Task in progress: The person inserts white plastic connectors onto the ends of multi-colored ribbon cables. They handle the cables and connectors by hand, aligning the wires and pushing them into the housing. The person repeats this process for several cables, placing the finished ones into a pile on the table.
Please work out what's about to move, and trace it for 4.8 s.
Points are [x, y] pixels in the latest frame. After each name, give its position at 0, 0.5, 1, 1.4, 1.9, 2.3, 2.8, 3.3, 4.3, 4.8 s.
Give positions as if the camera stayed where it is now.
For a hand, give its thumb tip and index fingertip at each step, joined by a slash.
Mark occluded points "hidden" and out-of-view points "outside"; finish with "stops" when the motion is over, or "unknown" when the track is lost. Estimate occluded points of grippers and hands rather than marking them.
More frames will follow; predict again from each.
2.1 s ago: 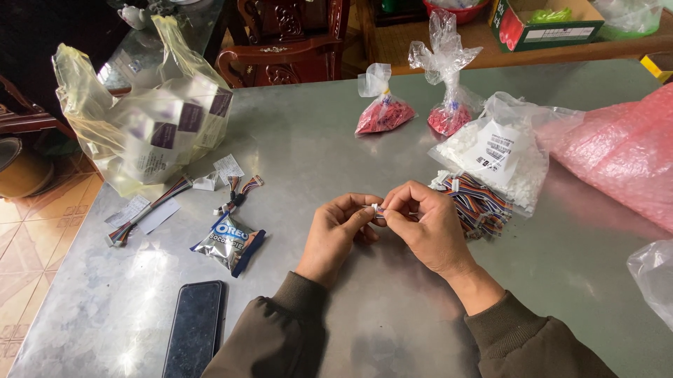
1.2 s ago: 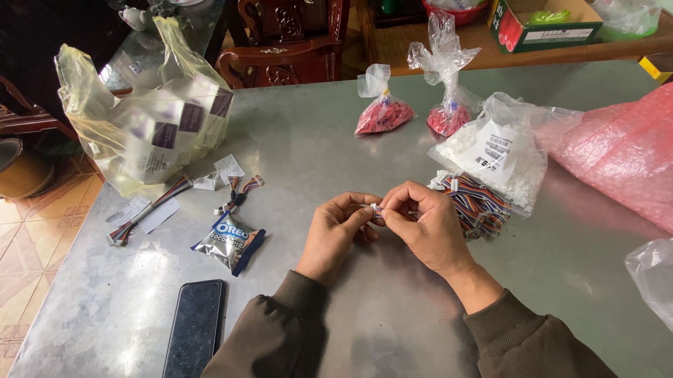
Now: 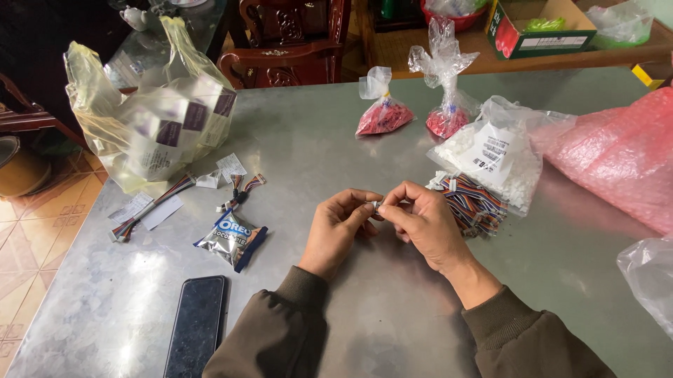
multi-colored ribbon cable with white connector: [376, 208] [427, 195] hidden hidden hidden hidden hidden hidden hidden hidden
bunch of multi-colored ribbon cables: [472, 204] [472, 204] [450, 218] [409, 223] [400, 228] [373, 231] [386, 233] [389, 234] [382, 230] [387, 219]
left hand: [372, 206]/[380, 198] [370, 206]/[369, 186] [351, 202]/[355, 196] [344, 191]/[339, 188] [378, 216]/[357, 187] [364, 239]/[369, 204] [353, 217]/[357, 209] [365, 221]/[359, 206] [372, 228]/[368, 209] [391, 252]/[361, 244]
right hand: [382, 211]/[385, 212] [432, 196]/[436, 195] [434, 229]/[461, 191] [399, 246]/[404, 210] [378, 274]/[404, 198] [382, 248]/[375, 215] [394, 224]/[382, 206] [394, 240]/[385, 189] [406, 226]/[394, 211] [408, 218]/[404, 200]

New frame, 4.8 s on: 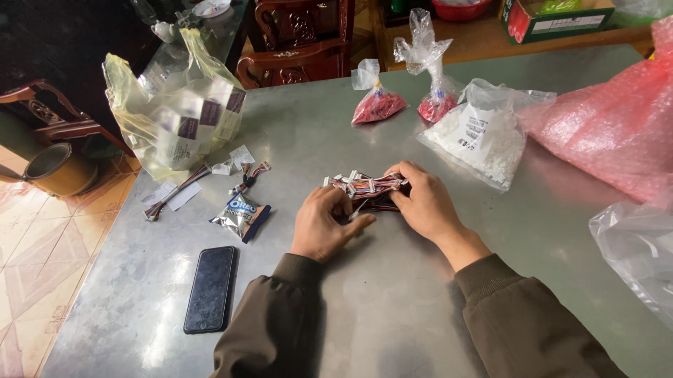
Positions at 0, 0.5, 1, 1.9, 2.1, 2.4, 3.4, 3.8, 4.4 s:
bunch of multi-colored ribbon cables: [368, 191] [360, 196] [352, 203] [352, 199] [353, 200] [356, 188] [362, 190] [354, 191] [354, 197]
left hand: [373, 221]/[347, 215] [366, 210]/[349, 198] [206, 314]/[202, 287] [306, 292]/[293, 250] [349, 232]/[318, 189] [367, 212]/[342, 166] [324, 182]/[327, 172] [347, 183]/[341, 162] [345, 192]/[348, 180]
right hand: [393, 193]/[388, 177] [377, 207]/[368, 191] [376, 205]/[365, 188] [371, 210]/[364, 188] [367, 214]/[364, 189] [378, 200]/[371, 179] [381, 175]/[379, 166] [372, 185]/[366, 175] [370, 189]/[361, 181]

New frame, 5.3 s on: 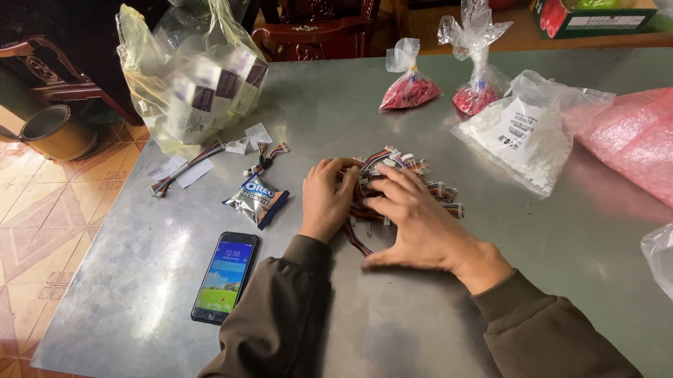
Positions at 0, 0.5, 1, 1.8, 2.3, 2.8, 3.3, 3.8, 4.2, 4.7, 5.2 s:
bunch of multi-colored ribbon cables: [394, 189] [392, 181] [397, 171] [396, 173] [400, 173] [383, 170] [390, 169] [382, 161] stops
multi-colored ribbon cable: hidden hidden hidden hidden hidden hidden hidden [399, 196] [399, 156] [417, 169] [415, 175]
left hand: [356, 169]/[358, 166] [351, 167]/[363, 167] [364, 165]/[363, 160] [374, 187]/[378, 167] [378, 186]/[368, 166] [365, 165]/[366, 187] [336, 152]/[351, 176] [339, 167]/[347, 164] [368, 165]/[369, 162] [393, 191]/[391, 188] [393, 173]/[398, 193]
right hand: [356, 262]/[365, 205] [385, 207]/[382, 189] [415, 169]/[414, 158] [415, 170]/[401, 141] [422, 209]/[419, 170] [407, 192]/[397, 168] [363, 232]/[362, 232] [387, 210]/[386, 196] [398, 179]/[399, 179] [405, 169]/[409, 175] [406, 173]/[400, 161]

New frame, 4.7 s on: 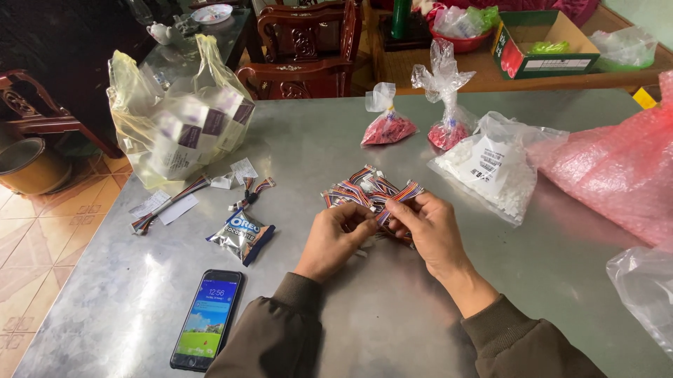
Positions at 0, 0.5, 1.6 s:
left hand: [376, 223]/[375, 220] [376, 207]/[381, 225] [396, 233]/[384, 219]
right hand: [387, 202]/[391, 208] [388, 207]/[381, 196] [395, 199]/[403, 205]

